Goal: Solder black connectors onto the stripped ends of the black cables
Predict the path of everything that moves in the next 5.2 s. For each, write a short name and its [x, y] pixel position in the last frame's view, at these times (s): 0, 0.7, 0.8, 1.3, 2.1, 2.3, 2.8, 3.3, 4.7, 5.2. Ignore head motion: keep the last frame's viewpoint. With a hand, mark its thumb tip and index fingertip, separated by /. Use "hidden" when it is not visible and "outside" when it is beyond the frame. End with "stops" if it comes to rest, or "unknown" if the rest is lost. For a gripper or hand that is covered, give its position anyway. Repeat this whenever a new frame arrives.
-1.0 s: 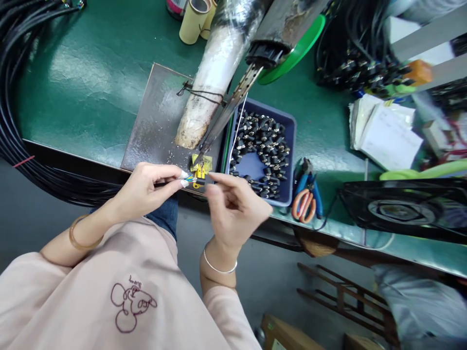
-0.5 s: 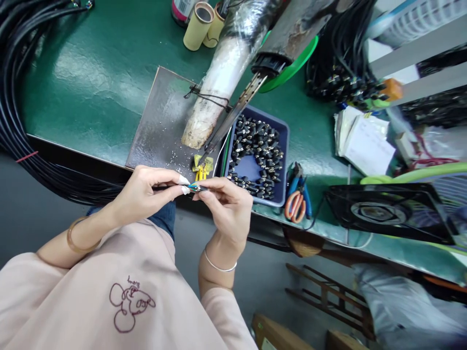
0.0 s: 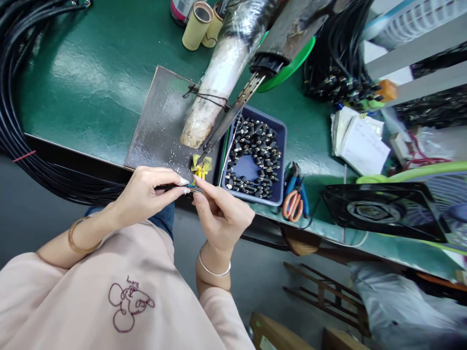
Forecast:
black cable with stripped colored wires: [168, 187] [169, 182] [169, 182] [169, 180] [170, 174] [170, 172] [170, 171] [168, 175] stops
small black connector: [196, 190] [203, 182] [202, 183] [201, 179] [201, 167] [203, 165] [203, 165] [200, 170] [204, 180] [197, 177]
left hand: [186, 188]/[185, 194] [185, 185]/[186, 189] [185, 185]/[187, 189] [184, 182]/[182, 188] [186, 171]/[183, 179] [187, 169]/[184, 177] [188, 168]/[184, 176] [186, 172]/[180, 180] [187, 181]/[188, 187] [184, 180]/[180, 187]
right hand: [194, 192]/[189, 178] [209, 182]/[203, 173] [202, 181]/[196, 178] [221, 187]/[220, 176] [200, 176]/[200, 183] [200, 172]/[201, 180] [199, 174]/[199, 179] [197, 178]/[198, 185] [204, 179]/[199, 181] [196, 186]/[191, 174]

